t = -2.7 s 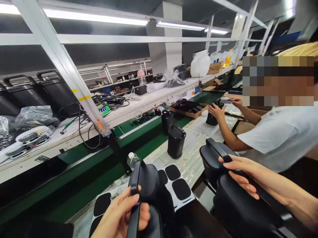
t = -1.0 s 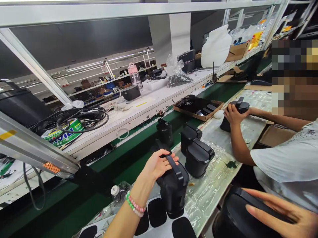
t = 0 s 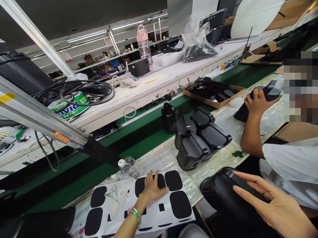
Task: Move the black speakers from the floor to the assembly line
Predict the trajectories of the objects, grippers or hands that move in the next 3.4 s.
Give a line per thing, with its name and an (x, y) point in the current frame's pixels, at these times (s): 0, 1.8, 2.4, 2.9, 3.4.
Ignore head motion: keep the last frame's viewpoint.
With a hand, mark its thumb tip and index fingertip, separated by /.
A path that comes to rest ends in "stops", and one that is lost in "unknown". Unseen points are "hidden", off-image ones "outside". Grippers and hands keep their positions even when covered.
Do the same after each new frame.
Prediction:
white sheet of black pads: (147, 205) (146, 201) (144, 210) (144, 209) (129, 222)
white cloth: (117, 200) (117, 200) (121, 200) outside hidden
right hand: (233, 186)/(232, 174) (174, 189)/(184, 182) (133, 192)/(134, 183) (134, 188)/(136, 182) (120, 208)/(126, 206)

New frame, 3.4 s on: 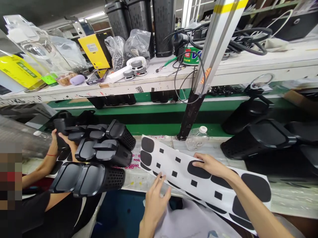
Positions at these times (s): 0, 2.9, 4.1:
white sheet of black pads: (196, 175) (153, 190) hidden
left hand: (168, 186)/(165, 175) (148, 179)/(141, 187) (169, 134)/(168, 137)
right hand: (192, 161)/(195, 163) (169, 176)/(167, 179) (179, 170)/(181, 166)

